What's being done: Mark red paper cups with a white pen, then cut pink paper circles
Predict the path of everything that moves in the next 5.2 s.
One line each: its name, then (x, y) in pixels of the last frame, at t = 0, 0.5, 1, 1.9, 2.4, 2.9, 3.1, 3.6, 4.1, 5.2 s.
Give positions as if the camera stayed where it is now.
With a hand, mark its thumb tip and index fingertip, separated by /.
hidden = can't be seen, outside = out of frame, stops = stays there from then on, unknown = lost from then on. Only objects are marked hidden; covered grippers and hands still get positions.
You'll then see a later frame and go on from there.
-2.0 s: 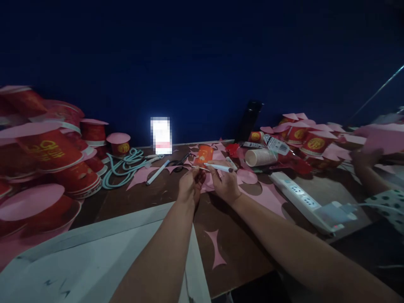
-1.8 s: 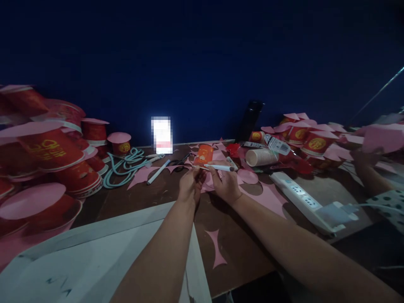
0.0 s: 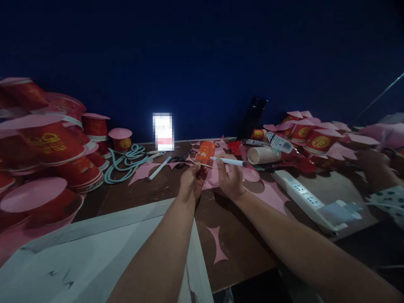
white pen: (228, 161) (224, 163) (221, 163) (224, 163) (222, 164) (221, 164) (221, 164) (228, 162) (229, 162) (224, 163)
right hand: (218, 161)/(215, 157) (215, 165)/(212, 161) (212, 165)/(210, 162) (215, 164)/(213, 160) (212, 165)/(210, 162) (212, 165)/(209, 162) (211, 166)/(208, 163) (218, 161)/(216, 157) (218, 161)/(216, 158) (215, 163)/(213, 160)

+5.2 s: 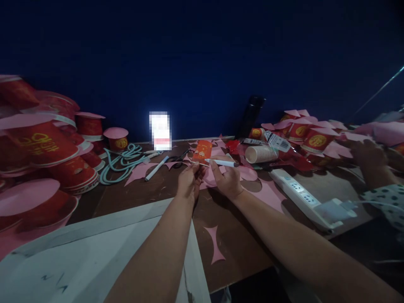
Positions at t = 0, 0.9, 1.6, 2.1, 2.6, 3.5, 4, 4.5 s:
red paper cup: (203, 152) (199, 150) (203, 145) (214, 150) (213, 149) (207, 153) (197, 157) (201, 159)
left hand: (199, 164)/(198, 162) (200, 162)/(199, 163) (212, 161)/(214, 160) (223, 166)/(222, 167) (206, 161)/(207, 160) (188, 155)/(203, 153) (187, 154)/(193, 151) (201, 158)/(202, 154)
right hand: (213, 163)/(210, 160) (218, 162)/(215, 153) (216, 155)/(215, 158) unknown

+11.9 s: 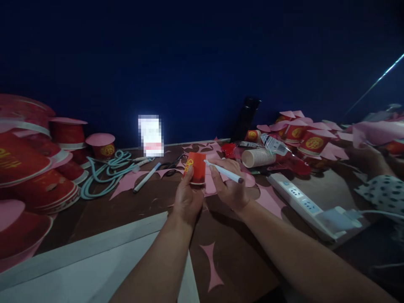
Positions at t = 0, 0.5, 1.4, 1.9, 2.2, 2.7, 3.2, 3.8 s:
white pen: (224, 172) (224, 171) (220, 172) (219, 173) (218, 174) (219, 175) (216, 175) (216, 175)
right hand: (212, 169)/(208, 162) (213, 168)/(209, 162) (209, 171)/(205, 165) (208, 172)/(204, 167) (208, 173)/(203, 167) (209, 173)/(204, 167) (206, 174)/(201, 168) (205, 174)/(201, 168)

